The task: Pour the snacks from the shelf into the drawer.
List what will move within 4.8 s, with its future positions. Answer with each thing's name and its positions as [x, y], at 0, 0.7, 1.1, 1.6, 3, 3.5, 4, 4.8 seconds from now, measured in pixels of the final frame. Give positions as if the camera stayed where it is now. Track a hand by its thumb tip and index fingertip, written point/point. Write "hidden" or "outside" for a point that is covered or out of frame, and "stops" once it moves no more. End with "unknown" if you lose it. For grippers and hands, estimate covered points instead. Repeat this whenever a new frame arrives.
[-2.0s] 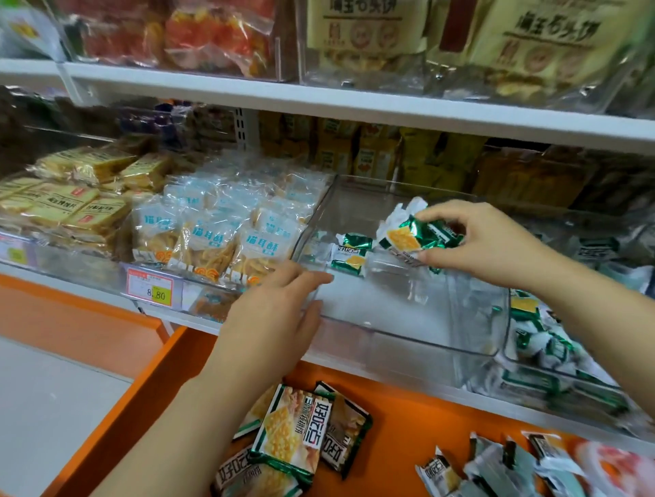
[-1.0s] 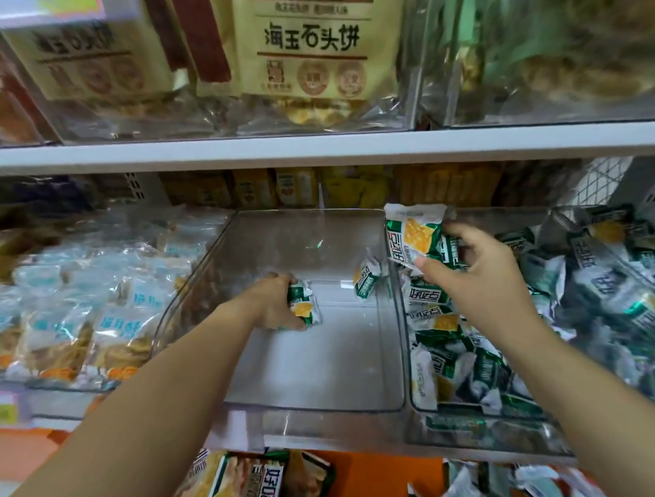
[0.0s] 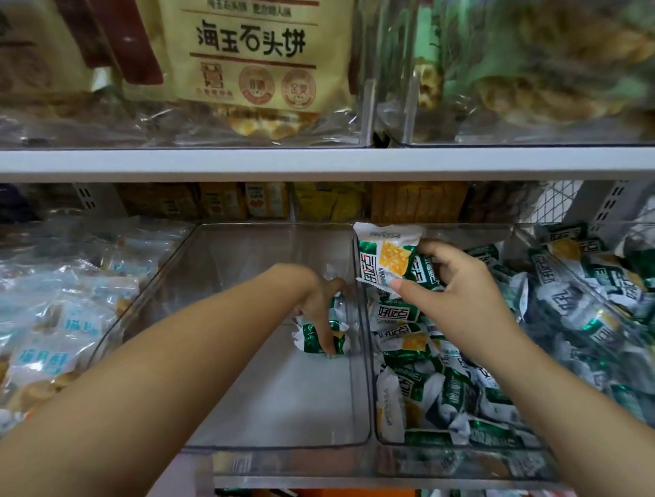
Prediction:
bunch of green-white cracker packets: [394, 258] [398, 263] [418, 286] [462, 317] outside hidden hidden hidden
green-white cracker packet: [319, 337] [314, 332] [319, 361] [315, 363] outside hidden hidden hidden
green-white cracker packet: [336, 302] [300, 285] [314, 305] [315, 310] hidden hidden hidden hidden
bunch of green-white cracker packets: hidden hidden hidden hidden [576, 454] [576, 454] [576, 454] [562, 417]
left hand: [330, 352]/[345, 282] [313, 350]/[316, 294] [321, 377]/[331, 315] [310, 358]/[329, 317] outside outside [567, 443]/[549, 382] [548, 424]/[563, 376]
right hand: [391, 273]/[401, 236] [390, 282]/[402, 250] [410, 306]/[422, 266] [457, 346]/[470, 288] outside outside outside outside

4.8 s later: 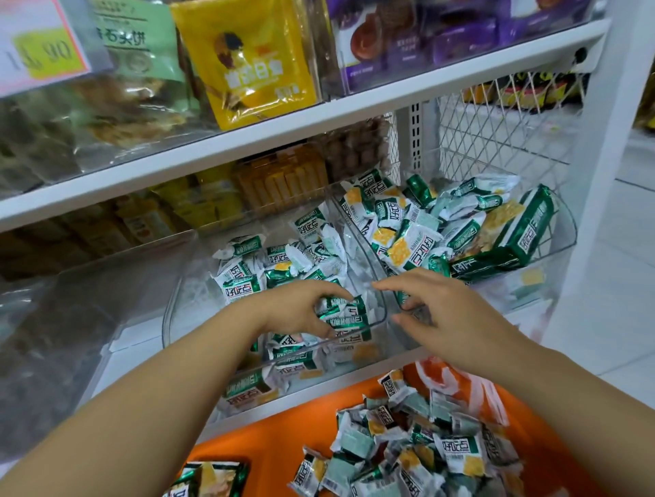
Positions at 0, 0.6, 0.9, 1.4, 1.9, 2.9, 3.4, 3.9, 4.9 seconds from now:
bunch of green-white cracker packets: [345, 323] [364, 468] outside hidden hidden hidden hidden hidden hidden
bunch of green-white cracker packets: [247, 331] [247, 331] [247, 331] [247, 331] [247, 331] [250, 331] [241, 329] [180, 366] outside
left hand: [337, 332]/[355, 293] [349, 464]/[359, 403] outside/[410, 452] [264, 372]/[281, 346] [188, 373]/[190, 336] [187, 369]/[186, 330] [185, 370]/[185, 332] [197, 398]/[189, 361] [213, 422]/[212, 375]
right hand: [390, 309]/[364, 280] [412, 334]/[391, 311] [411, 342]/[393, 325] [377, 323]/[364, 312] [268, 352]/[230, 296] [258, 359]/[240, 312] [266, 331]/[244, 302] [243, 360]/[211, 302] [292, 405]/[274, 379]

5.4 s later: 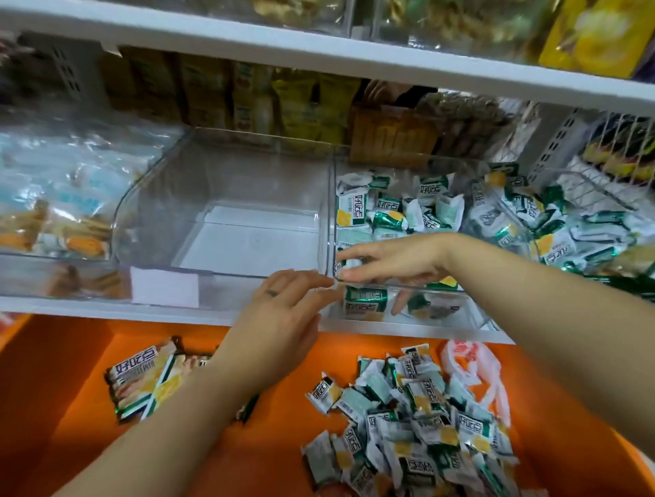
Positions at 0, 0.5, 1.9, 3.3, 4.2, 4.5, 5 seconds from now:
green-white cracker packet: [365, 302] [376, 251] hidden hidden hidden hidden hidden
bunch of green-white cracker packets: [353, 256] [353, 256] [353, 256] [359, 252] [427, 265] [458, 417] hidden
left hand: [315, 310]/[336, 289] [313, 310]/[331, 293] [319, 308]/[333, 286] [319, 297]/[333, 282] [318, 298]/[329, 281] [321, 313]/[329, 295] [322, 302]/[336, 282]
right hand: [340, 277]/[330, 256] [385, 278]/[370, 249] [427, 325]/[411, 303] [355, 272]/[343, 232] [420, 280]/[408, 232] [459, 431]/[433, 385] [413, 270]/[401, 246]

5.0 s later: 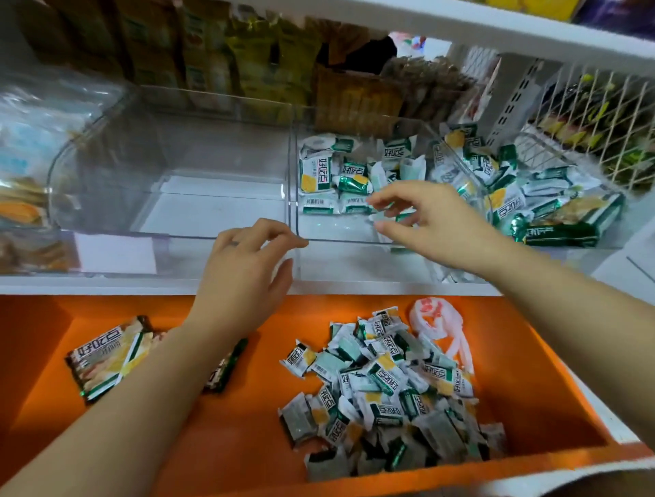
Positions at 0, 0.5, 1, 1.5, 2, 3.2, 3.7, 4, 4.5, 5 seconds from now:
bunch of green-white cracker packets: [317, 169] [321, 156] [328, 169] [420, 293] [433, 383] hidden hidden hidden hidden hidden
bunch of green-white cracker packets: [398, 230] [398, 230] [398, 230] [398, 230] [398, 230] [402, 230] [400, 214] [401, 213] [393, 218] [392, 225]
left hand: [286, 260]/[300, 241] [266, 221]/[283, 197] [266, 229]/[280, 205] [281, 266]/[289, 231] [279, 279]/[291, 233] [397, 251]/[419, 209] [395, 217]/[416, 192] [392, 202]/[423, 204] [394, 230]/[407, 214] [400, 234]/[410, 223]
right hand: [374, 222]/[362, 200] [314, 175]/[305, 137] [331, 177]/[330, 155] [423, 313]/[418, 282] [439, 389]/[418, 365] [473, 223]/[475, 181] stops

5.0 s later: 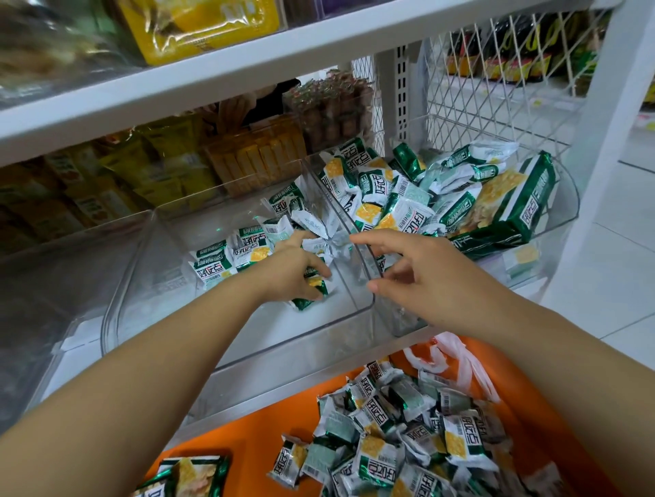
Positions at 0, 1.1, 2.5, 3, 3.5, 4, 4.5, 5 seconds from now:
bunch of green-white cracker packets: [310, 287] [297, 303] [357, 458] [369, 406] hidden hidden hidden hidden
green-white cracker packet: hidden hidden [313, 274] [313, 274] [313, 274] [306, 278] [145, 290] [99, 273]
left hand: [322, 294]/[332, 275] [311, 321]/[327, 285] outside/[375, 478] [385, 444]/[391, 414] [217, 377]/[241, 355] [135, 352]/[147, 324] [143, 328]/[106, 264] [128, 291]/[70, 265]
right hand: [363, 282]/[341, 230] [362, 283]/[341, 231] [408, 347]/[389, 310] [409, 352]/[389, 321] [323, 315]/[319, 306] [297, 301]/[287, 270] [140, 294]/[135, 272] [258, 317]/[246, 255]

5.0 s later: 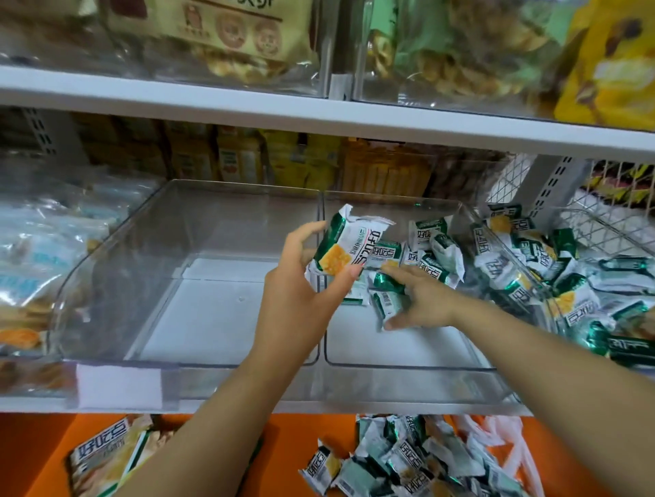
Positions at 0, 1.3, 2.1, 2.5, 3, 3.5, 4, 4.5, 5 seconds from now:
green-white cracker packet: [348, 244] [449, 488] hidden hidden hidden hidden hidden hidden hidden
green-white cracker packet: [388, 302] outside hidden hidden hidden hidden hidden hidden hidden
green-white cracker packet: [448, 256] [448, 256] [448, 256] [441, 258] [379, 265] [358, 269] [332, 256] [393, 319] [443, 492]
green-white cracker packet: [428, 270] [428, 270] [428, 270] [428, 270] [428, 270] [425, 282] [407, 316] [460, 310] outside
left hand: [361, 269]/[339, 229] outside/[431, 452] [376, 319]/[383, 301] [334, 291]/[345, 271] [357, 283]/[330, 231] [345, 279]/[335, 258] [322, 268]/[316, 248] [378, 332]/[370, 293] [457, 483]/[450, 444]
right hand: [383, 326]/[380, 265] outside [490, 346]/[480, 329] [442, 277]/[427, 248] [393, 272]/[391, 259] [421, 299]/[421, 260] [412, 328]/[399, 296] [466, 329]/[474, 292] outside/[515, 477]

